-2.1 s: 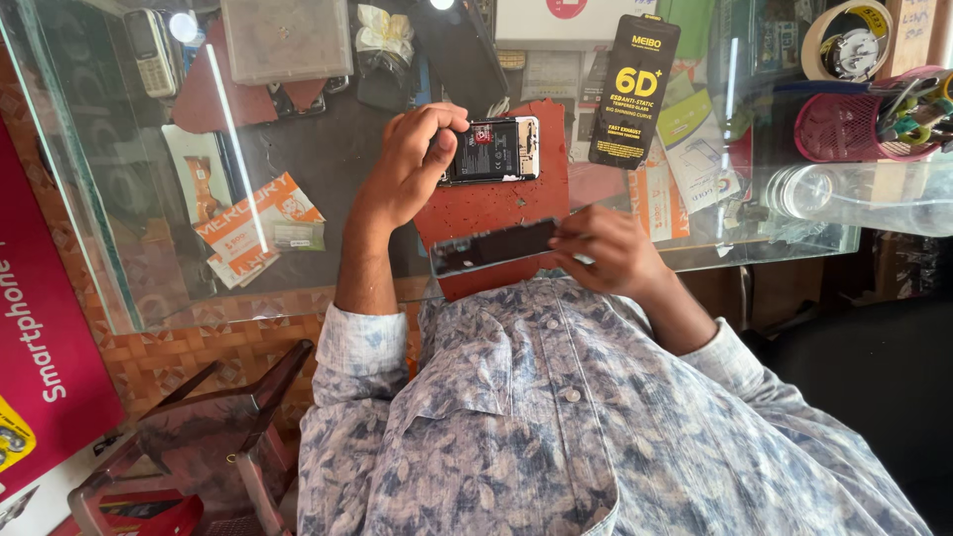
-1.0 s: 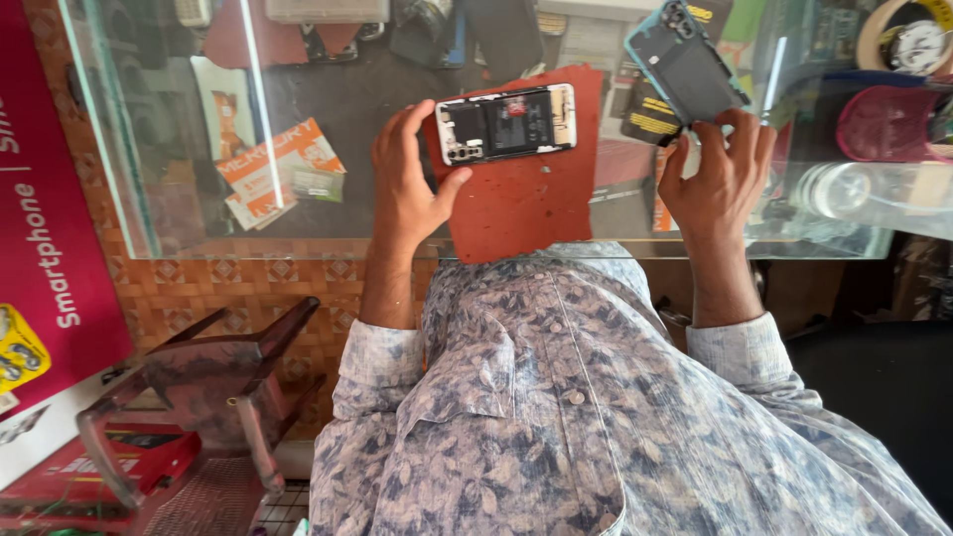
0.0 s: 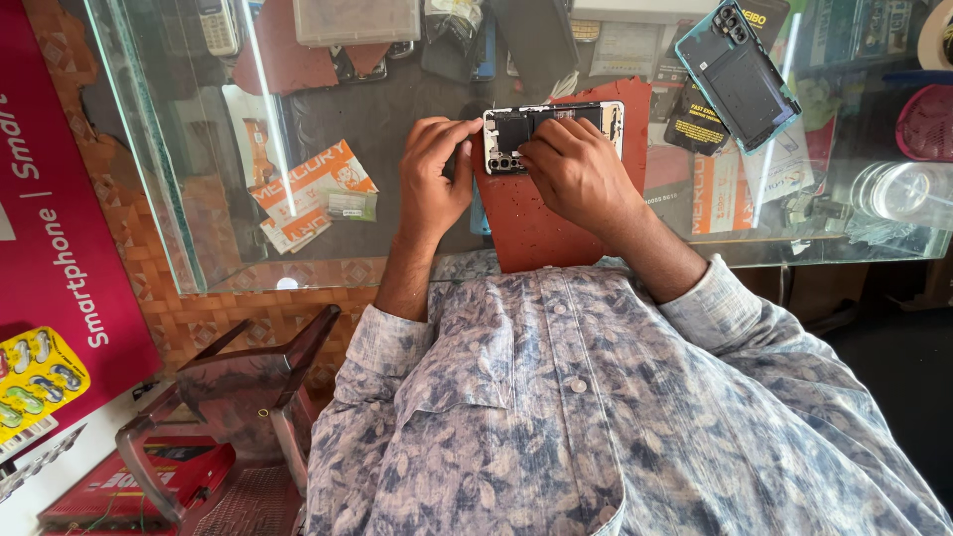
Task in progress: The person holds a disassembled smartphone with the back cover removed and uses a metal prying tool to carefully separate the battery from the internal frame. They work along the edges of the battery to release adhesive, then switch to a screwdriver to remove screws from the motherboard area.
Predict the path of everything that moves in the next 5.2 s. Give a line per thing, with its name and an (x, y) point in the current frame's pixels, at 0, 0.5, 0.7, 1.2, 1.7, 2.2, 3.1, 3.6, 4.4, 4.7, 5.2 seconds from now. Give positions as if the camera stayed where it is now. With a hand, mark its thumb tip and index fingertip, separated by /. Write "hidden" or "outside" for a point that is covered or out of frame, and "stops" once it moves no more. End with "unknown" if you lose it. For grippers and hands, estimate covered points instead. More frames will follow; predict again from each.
opened smartphone with exposed battery: (554, 137) (553, 139) (556, 141) (552, 152) (598, 190) (602, 207) (598, 208) (594, 204) (567, 178) (576, 192) (582, 203)
left hand: (468, 142)/(476, 121) (509, 188)/(487, 100) (511, 190)/(490, 112) (508, 170)/(486, 119) (579, 253)/(525, 178) (581, 278)/(526, 206) (582, 280)/(525, 193) (580, 281)/(521, 186) (483, 147)/(567, 94) (564, 170)/(589, 136) (535, 146)/(579, 173)
right hand: (523, 162)/(525, 156) (644, 112)/(661, 109) (615, 170)/(624, 110) (585, 170)/(601, 185) (612, 234)/(645, 255) (621, 254)/(640, 266) (618, 258)/(641, 271) (614, 252)/(640, 266) (564, 239)/(557, 148) (685, 164)/(684, 106) (623, 171)/(633, 133)

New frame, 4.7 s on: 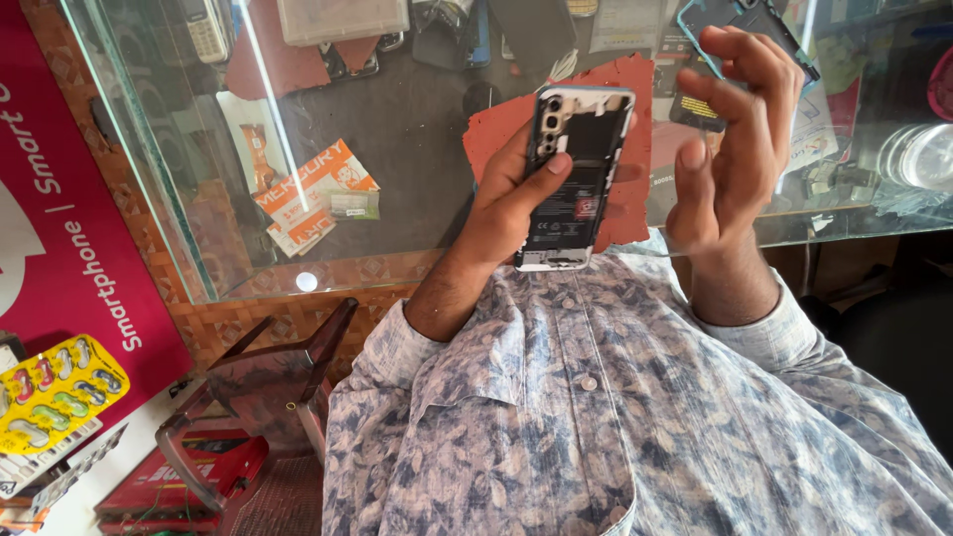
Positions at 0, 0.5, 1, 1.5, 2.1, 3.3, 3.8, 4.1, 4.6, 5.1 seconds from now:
opened smartphone with exposed battery: (575, 177) (582, 189) (621, 204) (625, 209) (634, 213) (633, 208) (635, 201) stops
left hand: (560, 155)/(586, 117) (530, 132)/(578, 156) (556, 170)/(637, 177) (561, 194)/(638, 193) (564, 213)/(646, 198) (564, 178)/(644, 198) (567, 189)/(652, 193) (572, 216)/(654, 185) (575, 223)/(653, 169) (583, 204)/(655, 177)
right hand: (685, 142)/(683, 78) (622, 152)/(631, 111) (693, 159)/(682, 132) (697, 162)/(682, 137) (708, 161)/(691, 129) (713, 151)/(692, 133) (723, 145)/(696, 125) (726, 146)/(699, 130) (719, 148)/(686, 130) (716, 140)/(689, 135)

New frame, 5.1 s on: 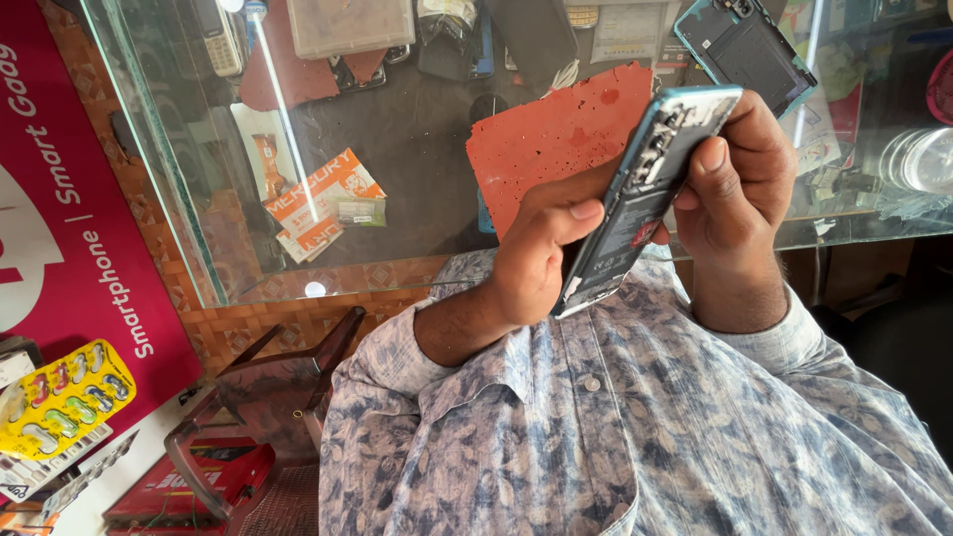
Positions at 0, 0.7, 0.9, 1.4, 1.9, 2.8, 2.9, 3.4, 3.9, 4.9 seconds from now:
opened smartphone with exposed battery: (637, 199) (593, 162) (587, 167) (574, 166) (570, 167) (549, 173) (547, 175) (604, 287) (599, 269) (572, 156)
perforated metal tweezers: hidden hidden hidden hidden hidden (734, 98) (714, 104) (845, 180) (772, 206) (676, 120)
left hand: (583, 207)/(654, 180) (566, 129)/(581, 154) (558, 143)/(586, 136) (548, 151)/(570, 108) (541, 154)/(566, 112) (495, 170)/(534, 121) (497, 171)/(538, 127) (584, 272)/(635, 254) (594, 250)/(615, 262) (568, 138)/(575, 121)
right hand: (714, 144)/(688, 139) (643, 123)/(644, 136) (831, 90)/(877, 55) outside outside (792, 79)/(793, 86) (748, 85)/(757, 95) (783, 182)/(800, 159) (689, 216)/(716, 200) (626, 126)/(647, 112)

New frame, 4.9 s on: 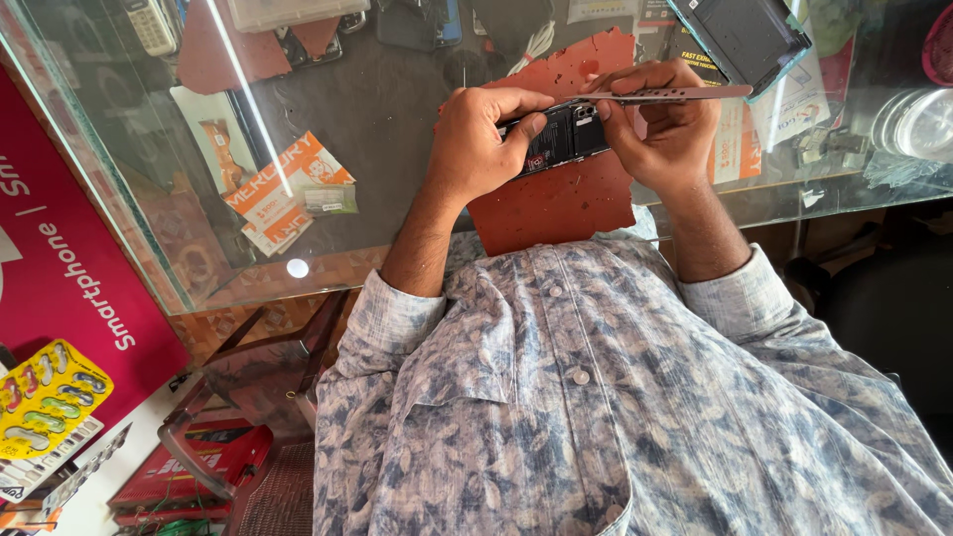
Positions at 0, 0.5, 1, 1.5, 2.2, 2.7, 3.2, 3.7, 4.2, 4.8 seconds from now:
opened smartphone with exposed battery: (548, 138) (546, 141) (553, 138) (553, 140) (556, 142) (555, 143) (557, 146) (550, 113) (565, 121) (569, 123)
perforated metal tweezers: (658, 95) (646, 110) (652, 61) (656, 74) (658, 79) (654, 97) (645, 71) (690, 91) (595, 129) (584, 120)
left hand: (542, 118)/(550, 100) (541, 114)/(550, 99) (543, 119)/(555, 104) (543, 119)/(555, 106) (546, 121)/(558, 108) (545, 121)/(556, 108) (547, 125)/(559, 112) (523, 109)/(525, 81) (552, 140)/(551, 110) (561, 145)/(558, 111)
right hand: (604, 104)/(627, 88) (592, 104)/(603, 95) (606, 89)/(621, 71) (606, 94)/(622, 80) (608, 96)/(622, 84) (603, 104)/(616, 94) (597, 95)/(609, 82) (642, 80)/(668, 73) (593, 126)/(580, 91) (577, 124)/(580, 107)

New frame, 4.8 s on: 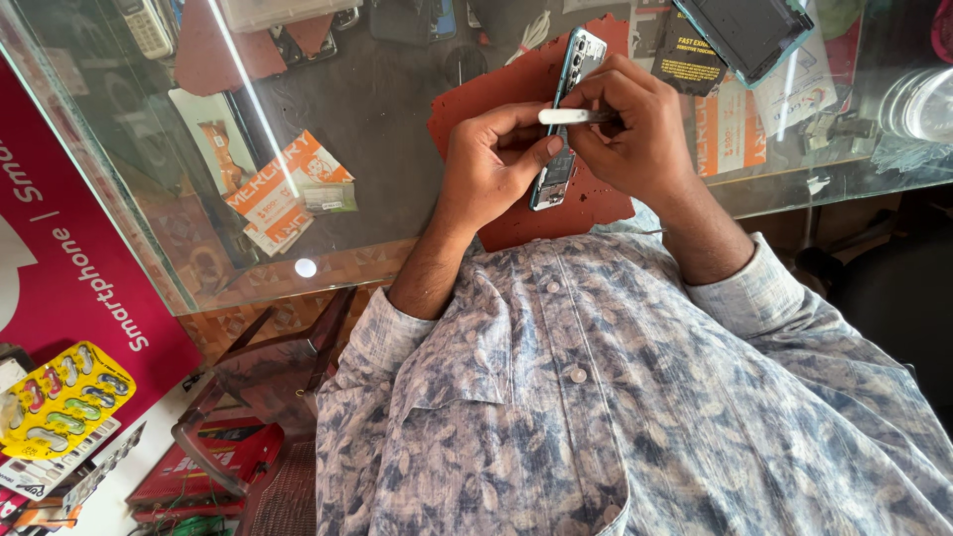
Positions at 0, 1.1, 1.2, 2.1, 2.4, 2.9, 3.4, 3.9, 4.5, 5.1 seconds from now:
opened smartphone with exposed battery: (566, 119) (545, 117) (529, 115) (494, 127) (532, 111) (566, 125) (573, 130) (568, 125) (570, 136) (564, 136)
perforated metal tweezers: (581, 116) (685, 46) (706, 44) (739, 56) (691, 135) (711, 208) (709, 233) (696, 237) (702, 172) (689, 151)
left hand: (558, 143)/(555, 107) (524, 129)/(525, 105) (507, 126)/(509, 102) (470, 92)/(459, 78) (486, 122)/(455, 53) (499, 145)/(474, 83) (505, 156)/(472, 93) (506, 159)/(475, 100) (499, 153)/(478, 99) (500, 153)/(479, 100)
right hand: (574, 121)/(577, 103) (658, 74)/(642, 72) (680, 67)/(664, 62) (749, 50)/(728, 46) (653, 138)/(671, 121) (645, 205)/(671, 186) (637, 222)/(676, 200) (619, 210)/(663, 203) (648, 182)/(670, 181) (647, 160)/(664, 159)

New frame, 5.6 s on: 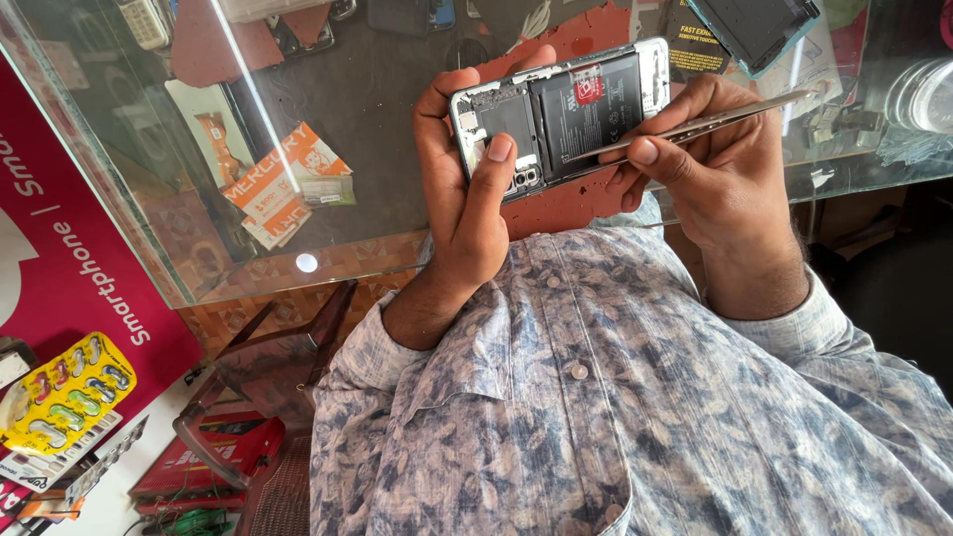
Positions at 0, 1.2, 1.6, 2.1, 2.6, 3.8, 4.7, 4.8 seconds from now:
opened smartphone with exposed battery: (560, 124) (591, 74) (591, 79) (585, 87) (590, 85) (540, 67) (461, 86) (465, 92)
perforated metal tweezers: (688, 127) (764, 180) (746, 184) (746, 130) (748, 85) (807, 72) (584, 163) (581, 161)
left hand: (502, 138)/(481, 84) (542, 142)/(524, 86) (541, 143)/(525, 93) (535, 145)/(520, 96) (542, 142)/(527, 95) (484, 115)/(489, 76) (470, 148)/(453, 94) (472, 141)/(460, 97)
right hand: (647, 139)/(659, 139) (678, 155)/(732, 147) (656, 155)/(712, 154) (653, 130)/(689, 117) (663, 111)/(691, 93) (759, 74)/(774, 58) (589, 163)/(593, 147) (581, 167)/(599, 145)

